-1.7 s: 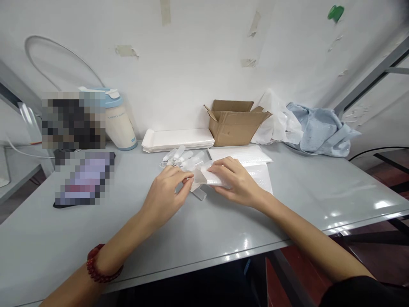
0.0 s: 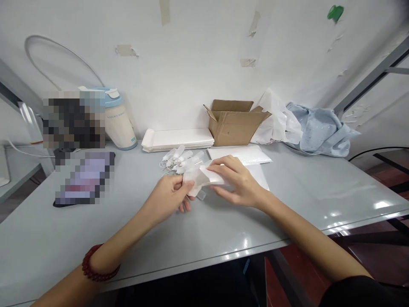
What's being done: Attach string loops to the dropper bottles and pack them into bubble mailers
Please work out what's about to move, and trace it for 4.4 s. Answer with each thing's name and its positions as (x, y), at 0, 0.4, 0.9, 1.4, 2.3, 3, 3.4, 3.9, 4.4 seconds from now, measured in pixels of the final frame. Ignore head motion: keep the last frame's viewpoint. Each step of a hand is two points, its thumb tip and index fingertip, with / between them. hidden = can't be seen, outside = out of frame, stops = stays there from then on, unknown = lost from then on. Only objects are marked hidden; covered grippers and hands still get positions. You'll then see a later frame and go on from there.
white bubble mailer: (229, 177) (223, 182) (236, 180) (240, 150) (247, 152) (243, 152) stops
white bubble mailer: (178, 138) (178, 138) (178, 138) (178, 138) (178, 138) (179, 136) (177, 137) (193, 149) (229, 179)
left hand: (199, 182)/(195, 191) (190, 170)/(188, 191) (199, 189)/(209, 179) (208, 163)/(203, 176) (194, 143)/(195, 139) (185, 141)/(187, 144) (183, 145)/(187, 150) (159, 146)/(158, 142) (201, 179)/(202, 157)
right hand: (212, 187)/(207, 171) (217, 185)/(201, 168) (218, 182)/(209, 181) (228, 163)/(237, 151) (231, 163)/(228, 152) (234, 158)/(225, 157) (219, 162)/(218, 149) (231, 157)/(219, 147) (209, 194)/(203, 158)

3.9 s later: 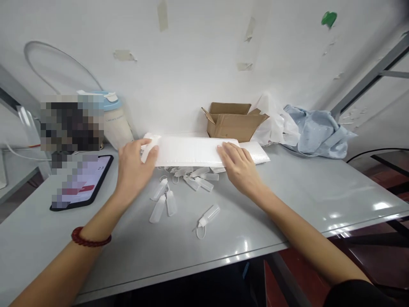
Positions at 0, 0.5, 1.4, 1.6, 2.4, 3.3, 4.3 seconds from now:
white bubble mailer: (190, 152) (226, 181) (236, 165) (231, 166) (229, 176) (238, 186) (248, 225)
small translucent dropper bottle: (209, 215) (209, 215) (209, 215) (208, 216) (186, 169) hidden hidden
left hand: (157, 148)/(156, 145) (199, 182)/(200, 159) (203, 188)/(197, 188) (207, 224)/(206, 219) (184, 169)/(181, 164) (183, 170)/(187, 170) (178, 195)/(177, 192)
right hand: (229, 159)/(217, 149) (207, 197)/(201, 160) (221, 167)/(218, 154) (219, 170)/(215, 157) (213, 179)/(209, 166) (210, 179)/(205, 166) (215, 210)/(209, 195)

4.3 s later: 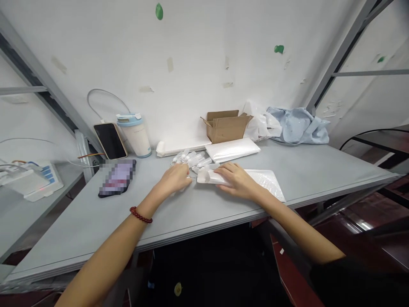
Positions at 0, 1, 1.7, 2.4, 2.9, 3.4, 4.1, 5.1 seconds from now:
small translucent dropper bottle: (185, 185) (209, 178) (207, 179) (207, 181) hidden hidden hidden hidden
small translucent dropper bottle: hidden (175, 187) (173, 181) (171, 177) stops
left hand: (190, 179)/(189, 178) (189, 176)/(184, 174) (201, 182)/(200, 181) (204, 186)/(210, 185) (210, 187)/(216, 189) (205, 176)/(207, 179) (213, 186)/(217, 192) (208, 183)/(206, 190)

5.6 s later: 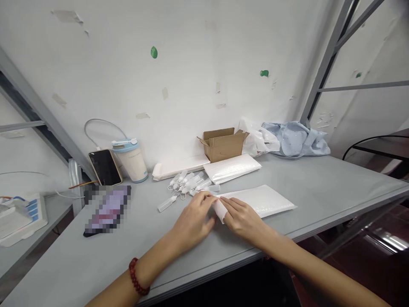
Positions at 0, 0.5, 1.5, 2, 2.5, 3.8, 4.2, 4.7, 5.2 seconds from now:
white bubble mailer: (254, 203) (236, 174) (233, 159) stops
white bubble mailer: (181, 167) (181, 167) (181, 167) (180, 164) (182, 158) (240, 202) (243, 205) (239, 208) (244, 211)
left hand: (212, 214)/(220, 203) (215, 190)/(211, 202) (181, 171)/(182, 170) (176, 168)/(178, 170) (171, 166)/(172, 169) (205, 199)/(200, 203) (217, 208)/(208, 210) (203, 204)/(193, 208) (179, 204)/(174, 203)
right hand: (224, 210)/(219, 210) (232, 200)/(233, 195) (222, 209)/(219, 197) (223, 208)/(219, 196) (225, 201)/(223, 183) (227, 212)/(218, 191) (222, 223)/(215, 194) stops

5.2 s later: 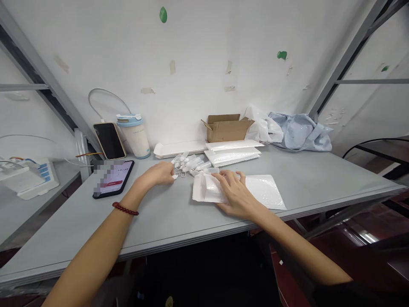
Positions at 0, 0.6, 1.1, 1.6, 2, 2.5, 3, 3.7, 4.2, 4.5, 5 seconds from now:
small translucent dropper bottle: (171, 177) (201, 183) hidden hidden hidden hidden hidden hidden hidden hidden hidden
small translucent dropper bottle: hidden hidden hidden hidden (187, 164) (200, 180) hidden hidden hidden hidden hidden
small translucent dropper bottle: hidden hidden hidden hidden hidden hidden hidden (190, 172) (195, 171) (201, 181) (206, 183)
left hand: (179, 180)/(175, 179) (200, 189)/(196, 189) (208, 182)/(211, 187) (194, 169)/(199, 165) (191, 162)/(192, 164) (198, 178)/(198, 180) (208, 187)/(209, 192) (191, 175)/(192, 170) (195, 166)/(192, 163) (201, 183)/(197, 179) (204, 184)/(201, 182)

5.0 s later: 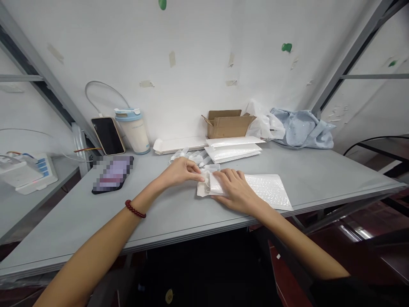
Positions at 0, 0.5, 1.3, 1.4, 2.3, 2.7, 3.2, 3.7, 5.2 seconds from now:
white bubble mailer: (245, 189) (248, 189) (245, 188) (245, 187) (244, 184) (245, 182) (256, 172) (256, 169) (256, 167)
left hand: (205, 180)/(202, 178) (205, 182)/(202, 185) (206, 178)/(202, 178) (206, 181)/(199, 182) (210, 187)/(214, 189) (214, 182)/(215, 184) (228, 182)/(221, 193) (239, 170)/(239, 182) (174, 145)/(175, 146)
right hand: (213, 194)/(214, 176) (215, 192)/(214, 174) (214, 195)/(212, 177) (214, 195)/(212, 176) (219, 192)/(210, 186) (222, 185)/(213, 185) (238, 173)/(229, 167) (239, 172)/(237, 172) (224, 181)/(226, 179)

